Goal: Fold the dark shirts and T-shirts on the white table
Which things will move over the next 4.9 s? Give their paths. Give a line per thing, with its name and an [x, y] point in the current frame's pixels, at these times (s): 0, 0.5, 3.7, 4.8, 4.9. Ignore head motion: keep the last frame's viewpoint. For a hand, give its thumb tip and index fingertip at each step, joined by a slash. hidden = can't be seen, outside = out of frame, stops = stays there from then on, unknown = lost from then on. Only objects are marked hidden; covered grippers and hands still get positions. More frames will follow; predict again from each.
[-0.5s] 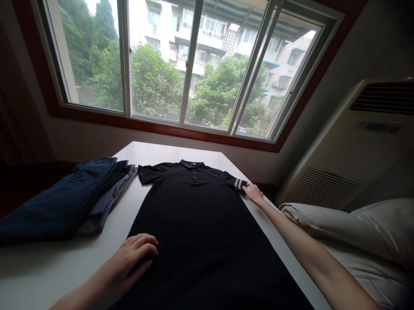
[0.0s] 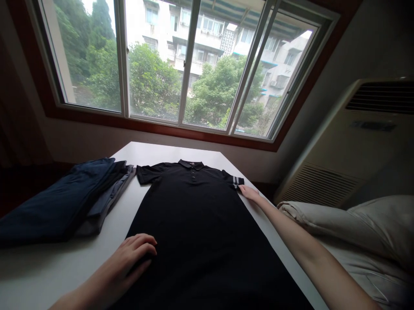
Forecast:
black polo shirt with striped cuff: [199, 228] [199, 228] hidden [191, 222] [190, 222]
left hand: [148, 260]/[156, 259] [147, 260]/[156, 259] [142, 258]/[144, 264] [140, 254]/[145, 257] [141, 243]/[144, 244]

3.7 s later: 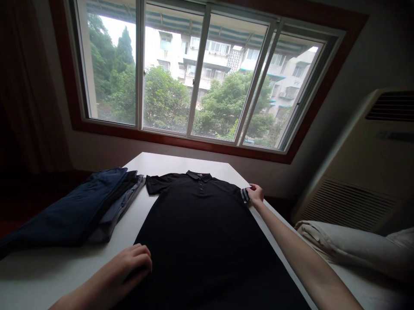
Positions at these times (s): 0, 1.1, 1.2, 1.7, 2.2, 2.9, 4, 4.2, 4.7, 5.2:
left hand: [147, 271]/[149, 278] [146, 266]/[150, 270] [147, 255]/[150, 256] [157, 189]/[149, 189] [157, 185]/[157, 182] [165, 196]/[176, 183] [161, 188]/[163, 186] stops

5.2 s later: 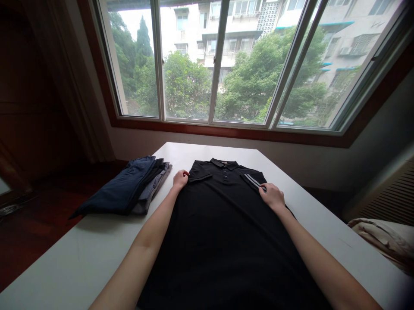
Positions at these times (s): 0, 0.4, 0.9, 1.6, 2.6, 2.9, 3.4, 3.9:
left hand: [186, 177]/[189, 175] [186, 176]/[189, 176] [186, 176]/[189, 176] [189, 177]/[185, 173] [171, 224]/[173, 213] [159, 250]/[165, 228] [151, 259]/[166, 231] [149, 260]/[166, 239]
right hand: [261, 187]/[261, 187] [265, 189]/[266, 187] [265, 189]/[266, 187] [265, 189]/[266, 187] [265, 189]/[266, 187] [255, 184]/[254, 181] [186, 175]/[190, 171] [173, 183]/[175, 179]

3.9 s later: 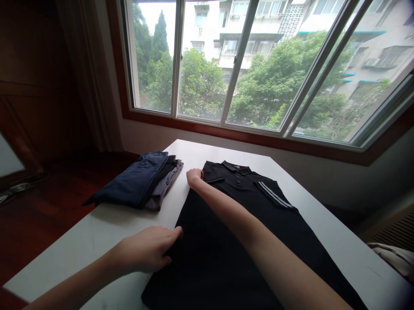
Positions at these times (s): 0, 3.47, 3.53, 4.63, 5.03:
black polo shirt with striped cuff: [233, 231] [256, 243] [260, 246] [254, 243] [255, 241]
right hand: [185, 182]/[186, 178] [237, 185]/[235, 184] stops

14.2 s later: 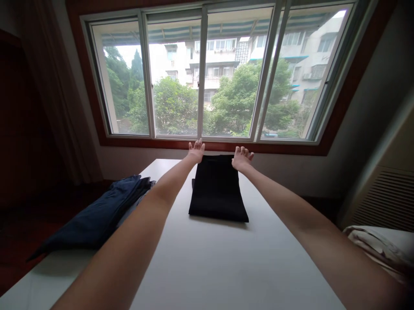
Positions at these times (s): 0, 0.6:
left hand: [200, 160]/[206, 149] [201, 186]/[197, 182]
right hand: [233, 161]/[234, 151] [229, 189]/[233, 185]

